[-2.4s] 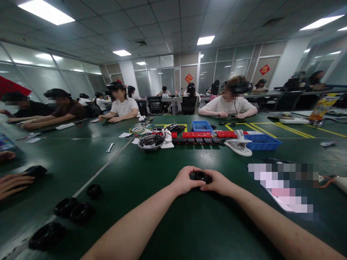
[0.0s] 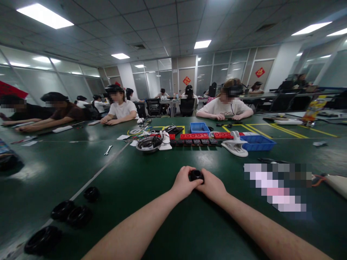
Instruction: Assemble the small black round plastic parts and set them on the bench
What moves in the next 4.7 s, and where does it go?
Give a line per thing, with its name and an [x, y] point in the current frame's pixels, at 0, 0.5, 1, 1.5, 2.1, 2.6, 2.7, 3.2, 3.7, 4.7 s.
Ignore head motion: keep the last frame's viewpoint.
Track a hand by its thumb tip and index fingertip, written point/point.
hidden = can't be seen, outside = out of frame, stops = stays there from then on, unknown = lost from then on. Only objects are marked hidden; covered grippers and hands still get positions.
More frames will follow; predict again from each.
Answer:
right hand: [197, 184]/[201, 179] [199, 187]/[195, 178] [200, 187]/[196, 179] [197, 184]/[201, 179] [194, 184]/[200, 180] [200, 188]/[195, 174] [200, 188]/[195, 176] [200, 188]/[196, 177] [197, 185]/[200, 179] [200, 188]/[195, 179]

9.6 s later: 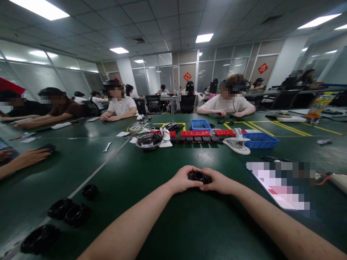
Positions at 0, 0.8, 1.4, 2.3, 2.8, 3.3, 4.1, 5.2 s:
black round plastic threaded body: [197, 176] [197, 177] [196, 175] [197, 177] [197, 176] [196, 173] [193, 177] [189, 170]
black round plastic ring: [205, 179] [206, 179] [202, 176] [206, 180] [206, 179] [200, 175] [197, 174] [207, 171]
left hand: [203, 185]/[202, 173] [205, 186]/[201, 173] [203, 180]/[197, 171] [203, 186]/[202, 173] [204, 186]/[200, 174] [203, 179]/[195, 170] [201, 190]/[197, 169] [196, 176]/[189, 169]
right hand: [202, 188]/[198, 177] [202, 189]/[199, 180] [196, 183]/[201, 179] [202, 189]/[197, 179] [202, 189]/[200, 181] [198, 179]/[202, 179] [200, 176]/[201, 168] [203, 175]/[206, 164]

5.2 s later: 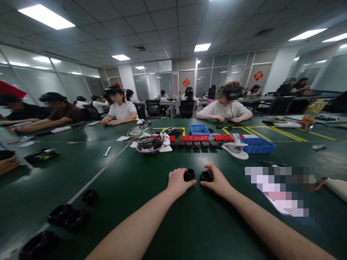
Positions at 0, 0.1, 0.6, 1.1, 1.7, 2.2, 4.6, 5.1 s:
black round plastic threaded body: [189, 175] [189, 174] [193, 181] [216, 234] outside [311, 232] stops
black round plastic ring: [207, 176] [206, 176] [207, 181] [207, 181] [207, 181] [207, 181] hidden [342, 245]
left hand: [196, 181]/[189, 173] [196, 181]/[189, 173] [201, 192]/[193, 183] [222, 258]/[210, 232] outside/[222, 236] outside/[221, 237] unknown
right hand: [202, 180]/[205, 168] [203, 175]/[206, 166] [217, 170]/[217, 167] [218, 256]/[216, 230] outside/[316, 256] outside/[344, 232] unknown

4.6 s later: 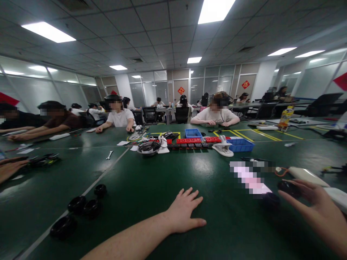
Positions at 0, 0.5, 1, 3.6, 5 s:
black round plastic fitting with ring: [63, 227] [63, 227] [63, 227] [135, 234] [186, 171]

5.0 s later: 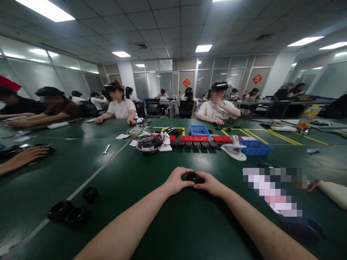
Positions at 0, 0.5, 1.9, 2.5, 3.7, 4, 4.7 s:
right hand: [194, 186]/[192, 181] [192, 184]/[198, 182] [196, 190]/[194, 183] [193, 189]/[199, 185] [197, 191]/[193, 182] [196, 191]/[195, 183] [194, 186]/[200, 183]

